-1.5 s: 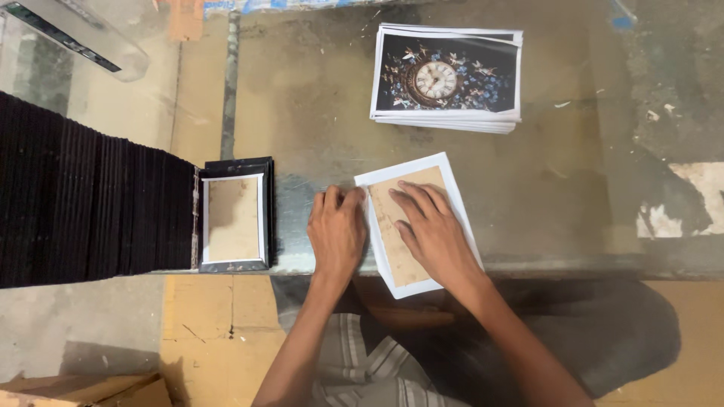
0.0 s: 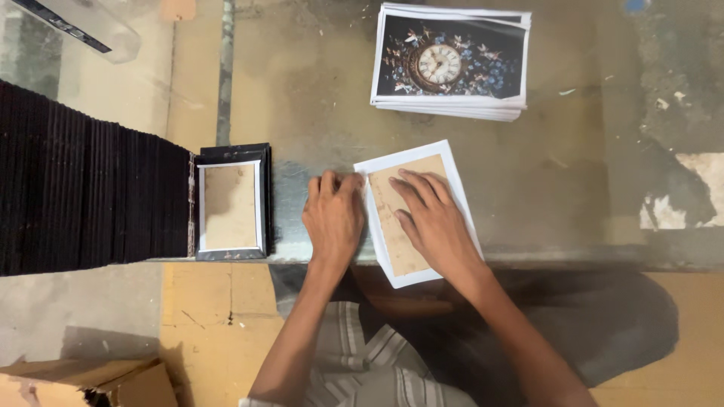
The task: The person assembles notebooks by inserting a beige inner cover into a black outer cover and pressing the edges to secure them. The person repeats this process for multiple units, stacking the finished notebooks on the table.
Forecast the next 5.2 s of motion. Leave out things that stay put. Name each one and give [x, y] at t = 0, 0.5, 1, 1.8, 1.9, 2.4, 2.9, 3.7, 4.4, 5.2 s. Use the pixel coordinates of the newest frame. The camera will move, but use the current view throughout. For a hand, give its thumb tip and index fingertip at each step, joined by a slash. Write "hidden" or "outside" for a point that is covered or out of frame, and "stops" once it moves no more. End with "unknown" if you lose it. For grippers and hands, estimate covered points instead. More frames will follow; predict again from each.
left hand: [352, 187]/[359, 175] [351, 186]/[358, 174] [352, 187]/[357, 176] [351, 189]/[356, 178] [351, 190]/[355, 177] [350, 189]/[355, 178] [349, 190]/[356, 178] [352, 190]/[355, 180] [354, 189]/[356, 183] [385, 220]/[363, 180]

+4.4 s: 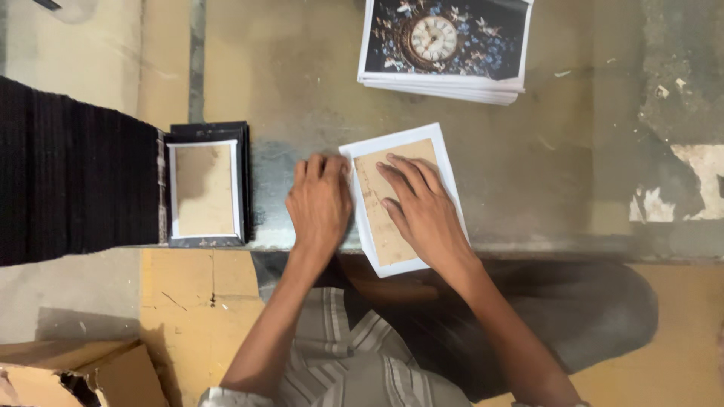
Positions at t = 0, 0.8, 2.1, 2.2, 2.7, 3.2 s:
left hand: [341, 171]/[343, 164] [374, 205]/[351, 162] [353, 201]/[350, 177] stops

